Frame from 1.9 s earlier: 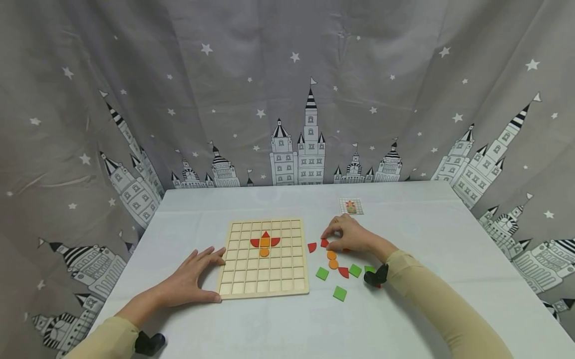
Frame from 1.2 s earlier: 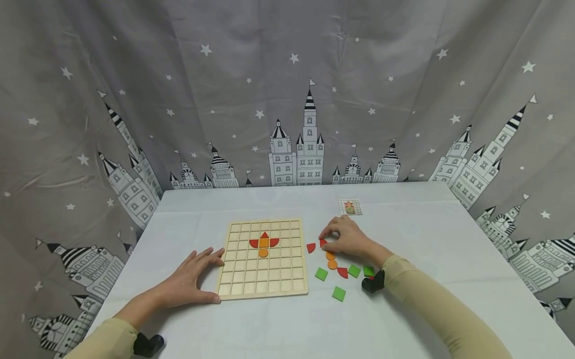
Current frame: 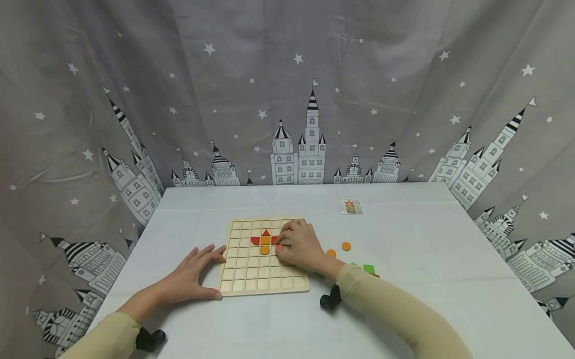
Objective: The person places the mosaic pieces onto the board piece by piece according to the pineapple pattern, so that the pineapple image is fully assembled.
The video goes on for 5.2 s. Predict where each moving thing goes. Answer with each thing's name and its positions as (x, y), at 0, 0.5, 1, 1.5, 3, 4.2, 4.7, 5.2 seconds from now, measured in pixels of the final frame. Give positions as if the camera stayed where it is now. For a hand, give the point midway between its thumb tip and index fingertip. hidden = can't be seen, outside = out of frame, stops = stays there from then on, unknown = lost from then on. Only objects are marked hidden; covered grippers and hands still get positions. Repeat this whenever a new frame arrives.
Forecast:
right hand: (267, 246) (263, 249) (264, 249) (265, 248) (301, 243) (310, 242) (309, 243) (299, 238)

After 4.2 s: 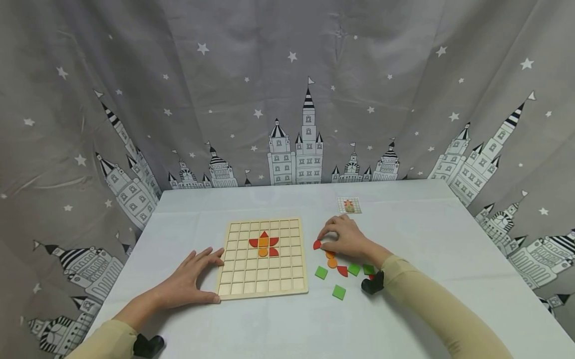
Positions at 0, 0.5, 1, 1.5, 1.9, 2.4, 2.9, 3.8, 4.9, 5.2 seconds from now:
red quarter-circle tile: (317, 244) (316, 245) (305, 239) (264, 249) (252, 253) stops
right hand: (309, 243) (308, 244) (297, 239) (257, 248) (246, 252) (246, 251) (248, 249) (320, 233) (344, 267) (343, 267)

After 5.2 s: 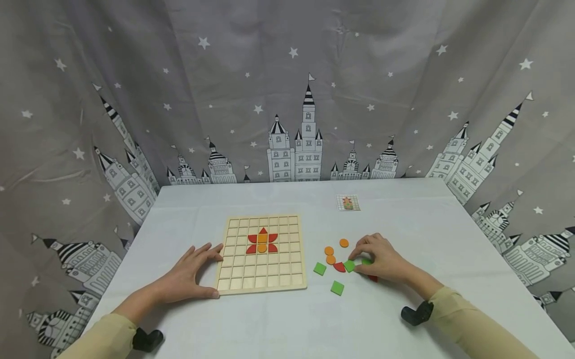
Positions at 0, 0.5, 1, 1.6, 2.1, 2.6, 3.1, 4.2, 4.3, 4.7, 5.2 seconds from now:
green square tile: (349, 265) (349, 265) (347, 258) (280, 252) (263, 258) stops
right hand: (341, 264) (341, 264) (338, 258) (275, 252) (257, 258) (256, 258) (255, 258) (311, 240) (322, 240) (337, 245) (334, 244)

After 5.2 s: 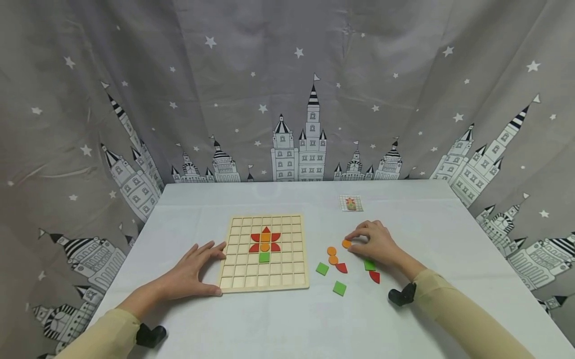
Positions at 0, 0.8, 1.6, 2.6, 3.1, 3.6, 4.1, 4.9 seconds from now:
orange round tile: (346, 243) (341, 242) (278, 257) stops
right hand: (336, 245) (329, 243) (267, 256) (274, 250) (309, 240) (321, 251) stops

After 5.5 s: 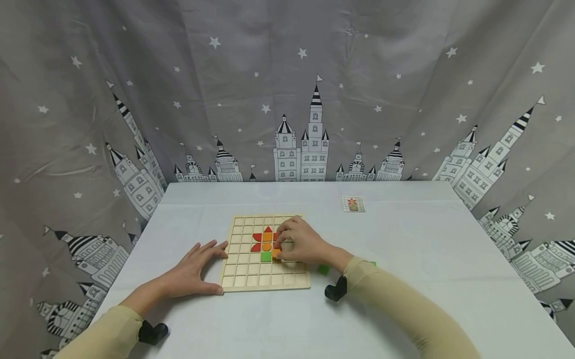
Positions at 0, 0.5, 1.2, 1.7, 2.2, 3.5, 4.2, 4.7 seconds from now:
orange round tile: (277, 252) (256, 257) stops
orange round tile: (333, 261) (333, 261) (333, 261) (333, 261) (333, 261) (331, 259) (320, 252) (272, 266)
right hand: (267, 252) (246, 257) (245, 257) (269, 243) (305, 244) (320, 259) (308, 253) (263, 265)

